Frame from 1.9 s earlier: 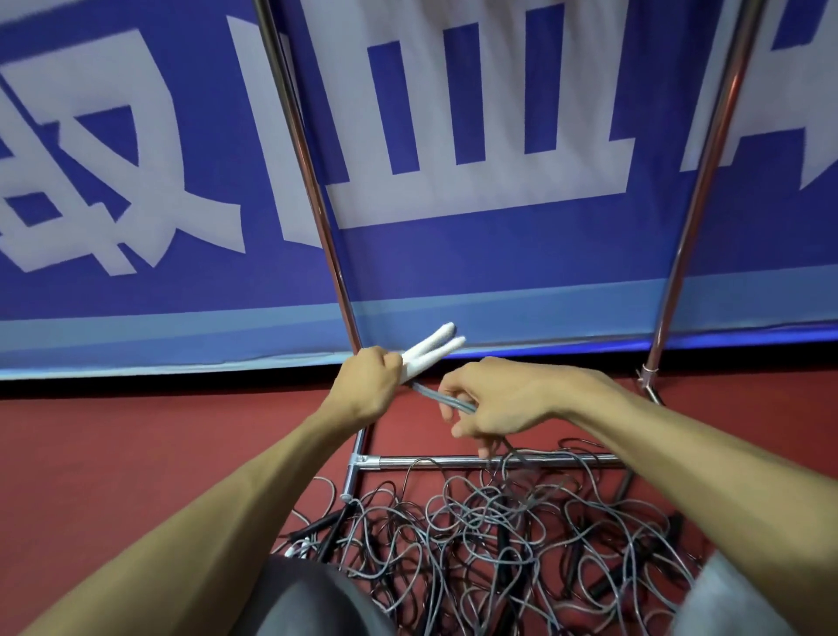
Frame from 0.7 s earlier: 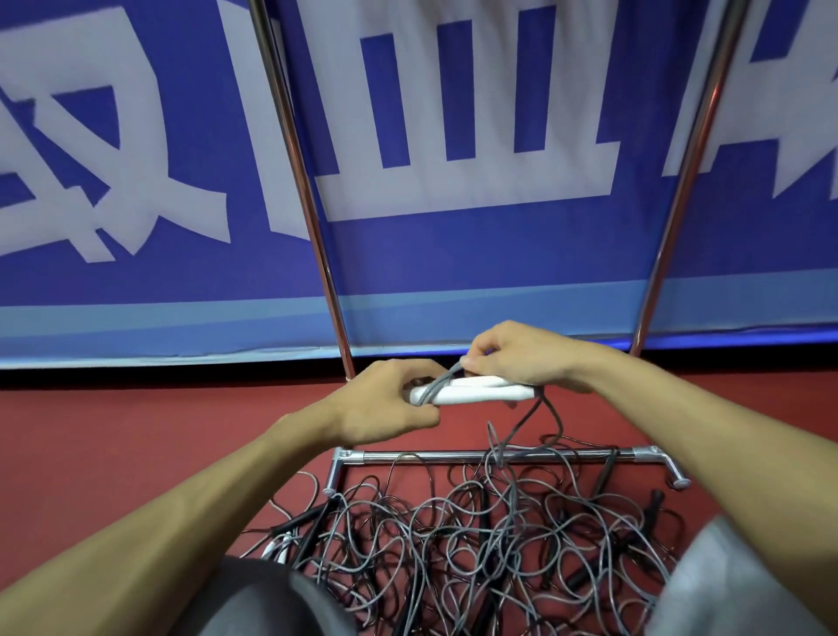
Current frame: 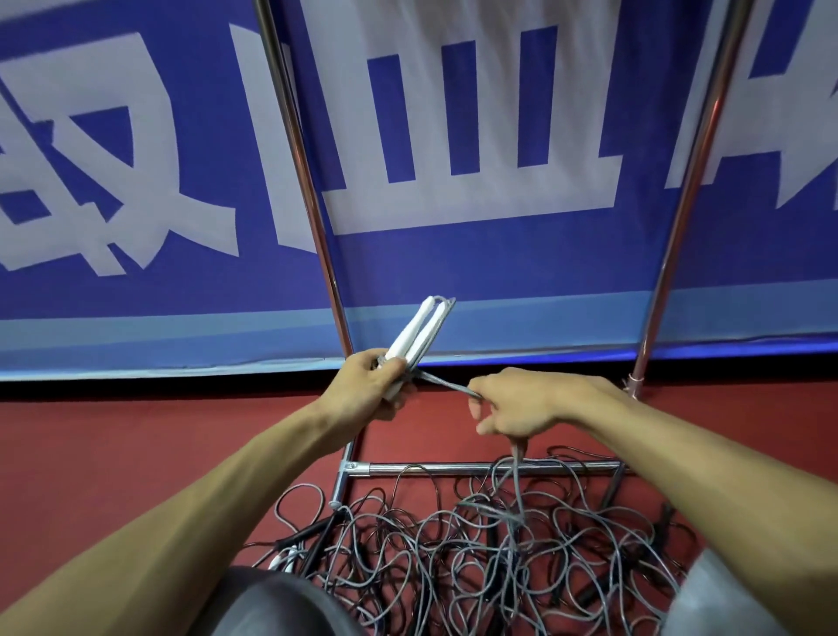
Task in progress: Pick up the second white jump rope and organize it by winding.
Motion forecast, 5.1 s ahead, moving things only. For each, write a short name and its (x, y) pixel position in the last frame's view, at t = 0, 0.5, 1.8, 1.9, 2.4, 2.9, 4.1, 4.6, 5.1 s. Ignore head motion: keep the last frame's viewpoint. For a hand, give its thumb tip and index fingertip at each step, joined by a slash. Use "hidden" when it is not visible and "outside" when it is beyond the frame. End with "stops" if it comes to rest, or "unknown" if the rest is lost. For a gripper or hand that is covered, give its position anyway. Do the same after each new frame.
white-handled jump rope with gray cord: (416, 341) (440, 409) (424, 330) (418, 335) (428, 404) (482, 416) (439, 386) (447, 418) (471, 379)
left hand: (404, 363)/(410, 373) (430, 431)/(418, 426) (415, 355)/(414, 350) (408, 358)/(400, 356) (420, 425)/(412, 391) (485, 452)/(460, 423) (440, 405)/(426, 389) (442, 443)/(439, 420) (476, 408)/(466, 405)
right hand: (477, 426)/(479, 421) (480, 385)/(441, 394) (471, 429)/(494, 427) (488, 438)/(508, 432) (465, 386)/(459, 405) (465, 357)/(483, 350) (456, 395)/(473, 409) (446, 407)/(462, 372) (484, 367)/(497, 377)

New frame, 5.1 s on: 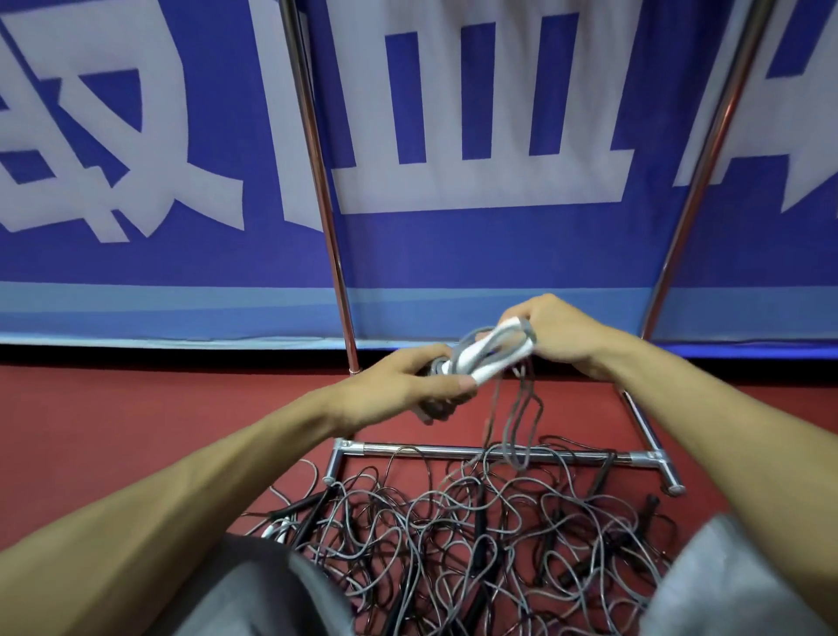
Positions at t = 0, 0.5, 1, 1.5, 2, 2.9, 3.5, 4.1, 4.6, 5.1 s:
white-handled jump rope with gray cord: (474, 358) (391, 316) (374, 333) (445, 405) (488, 393) (381, 331) (452, 413) (436, 374) (401, 345) (391, 359)
left hand: (478, 385)/(468, 382) (398, 306)/(413, 322) (383, 338)/(375, 327) (424, 424)/(425, 401) (488, 429)/(485, 403) (384, 324)/(390, 321) (429, 427)/(438, 415) (451, 380)/(446, 392) (404, 333)/(418, 328) (406, 368)/(398, 364)
right hand: (487, 348)/(499, 358) (491, 412)/(483, 401) (463, 359)/(464, 373) (462, 340)/(460, 347) (481, 331)/(503, 337) (484, 386)/(477, 391) (472, 353)/(465, 351) (495, 350)/(485, 350) (490, 391)/(487, 393) (437, 385)/(452, 395)

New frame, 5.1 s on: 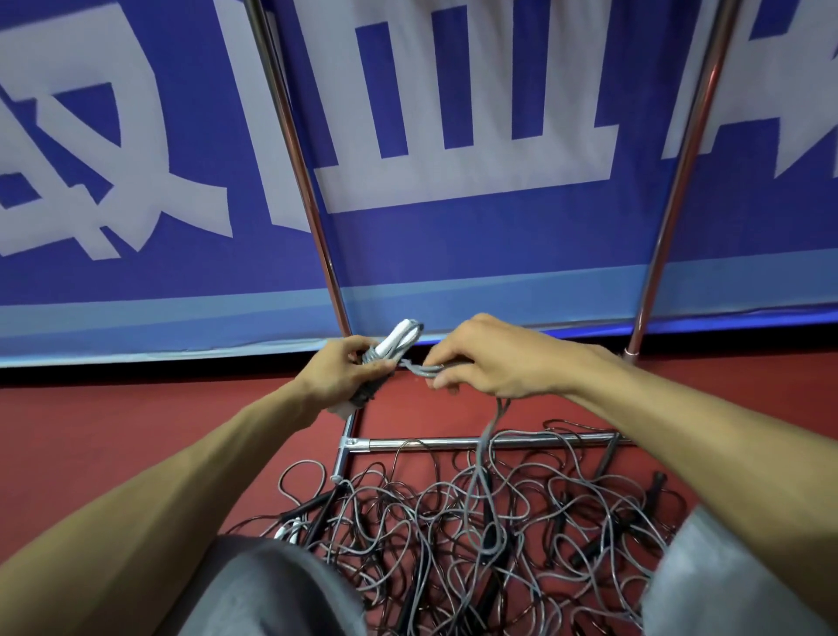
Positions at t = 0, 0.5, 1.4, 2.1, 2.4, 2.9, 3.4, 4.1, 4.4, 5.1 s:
white-handled jump rope with gray cord: (382, 357) (444, 407) (392, 344) (414, 412) (442, 412) (411, 366) (378, 354) (453, 391) (419, 376) (385, 340)
left hand: (399, 364)/(391, 360) (431, 422)/(441, 403) (395, 321)/(409, 298) (412, 432)/(409, 412) (428, 427)/(449, 410) (422, 343)/(435, 346) (390, 337)/(388, 335) (486, 409)/(469, 407) (443, 357)/(449, 337) (402, 345)/(400, 322)
right hand: (428, 380)/(444, 388) (457, 337)/(469, 337) (453, 382)/(474, 386) (416, 382)/(426, 394) (447, 344)/(450, 345) (452, 331)/(466, 357) (436, 388)/(443, 384) (448, 340)/(465, 341) (454, 319)/(473, 346) (434, 359)/(463, 368)

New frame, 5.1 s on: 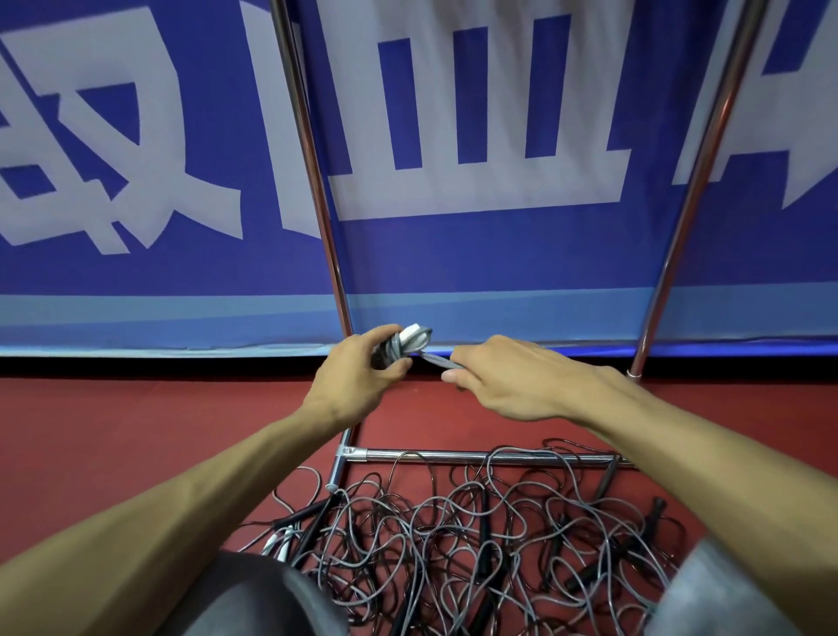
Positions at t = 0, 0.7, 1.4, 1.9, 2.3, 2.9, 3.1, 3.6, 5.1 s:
white-handled jump rope with gray cord: (393, 350) (439, 374) (410, 373) (426, 399) (414, 377) (418, 373) (418, 374) (410, 378) (426, 360)
left hand: (410, 356)/(408, 333) (469, 377)/(468, 386) (432, 324)/(451, 314) (455, 368)/(470, 367) (429, 323)/(445, 341) (423, 315)/(442, 350) (429, 322)/(447, 344) (417, 311)/(445, 333) (434, 323)/(456, 312)
right hand: (442, 372)/(470, 382) (454, 341)/(470, 351) (451, 307)/(452, 312) (504, 266)/(496, 284) (461, 290)/(454, 279) (449, 312)/(453, 312) (451, 316)/(452, 318) (444, 322)/(447, 324) (454, 324)/(452, 327)

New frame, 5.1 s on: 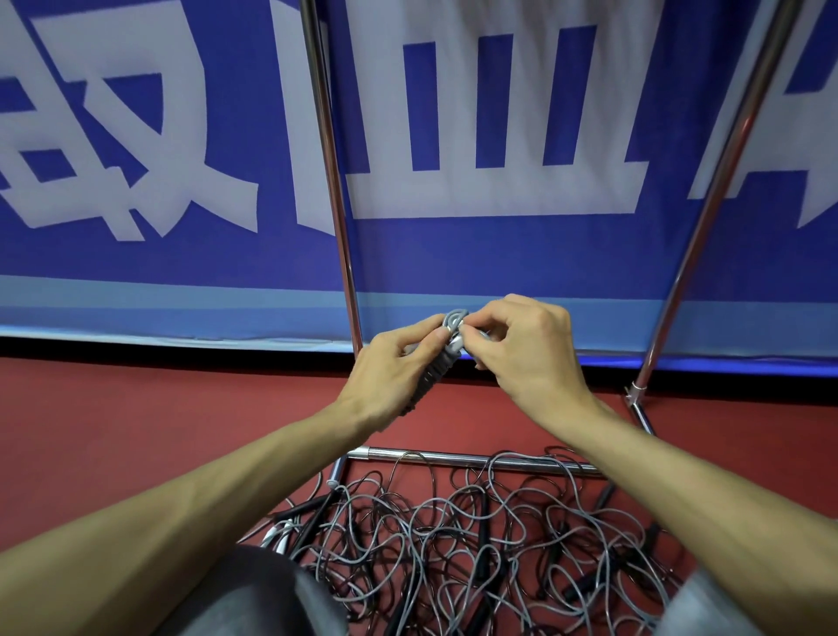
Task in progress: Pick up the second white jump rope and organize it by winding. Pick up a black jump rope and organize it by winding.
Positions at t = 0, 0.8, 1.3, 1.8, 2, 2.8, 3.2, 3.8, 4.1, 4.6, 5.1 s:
white-handled jump rope with gray cord: (440, 361) (443, 343) (437, 366) (432, 380) (429, 372) (488, 355) (529, 258) (635, 4) outside outside outside
left hand: (451, 324)/(472, 314) (449, 328)/(465, 291) (453, 349)/(460, 304) (455, 367)/(460, 323) (439, 383)/(462, 354) (462, 324)/(495, 294) (605, 62)/(595, 89) outside outside outside (568, 318)/(589, 323)
right hand: (469, 326)/(467, 329) (471, 320)/(466, 324) (468, 328)/(471, 306) (458, 332)/(459, 313) (450, 361)/(441, 340) (505, 207)/(510, 221) outside outside outside outside (610, 316)/(601, 311)

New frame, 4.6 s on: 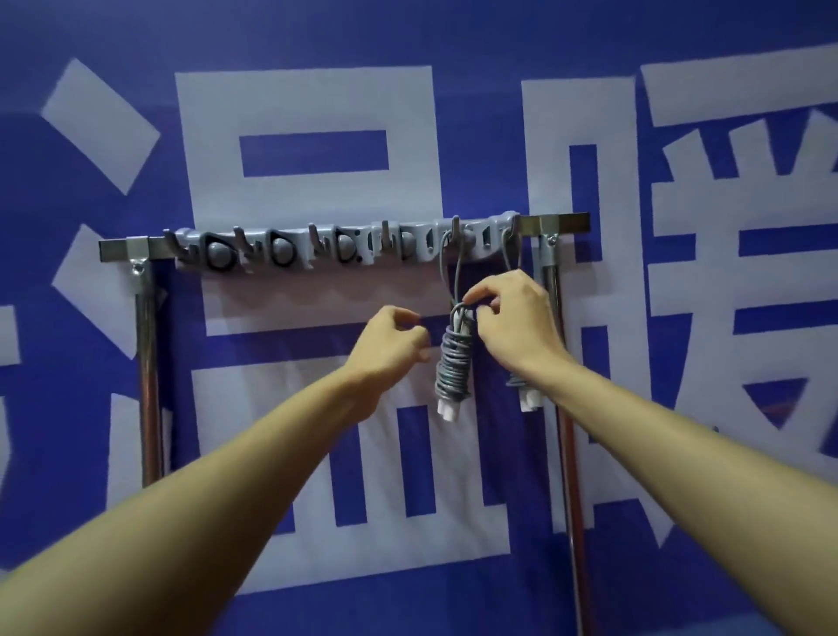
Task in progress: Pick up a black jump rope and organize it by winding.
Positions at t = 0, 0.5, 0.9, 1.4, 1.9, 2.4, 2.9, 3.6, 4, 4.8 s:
left hand: (422, 336)/(420, 319) outside outside outside outside outside outside outside outside outside
right hand: (484, 307)/(463, 298) outside outside outside outside outside outside outside outside outside

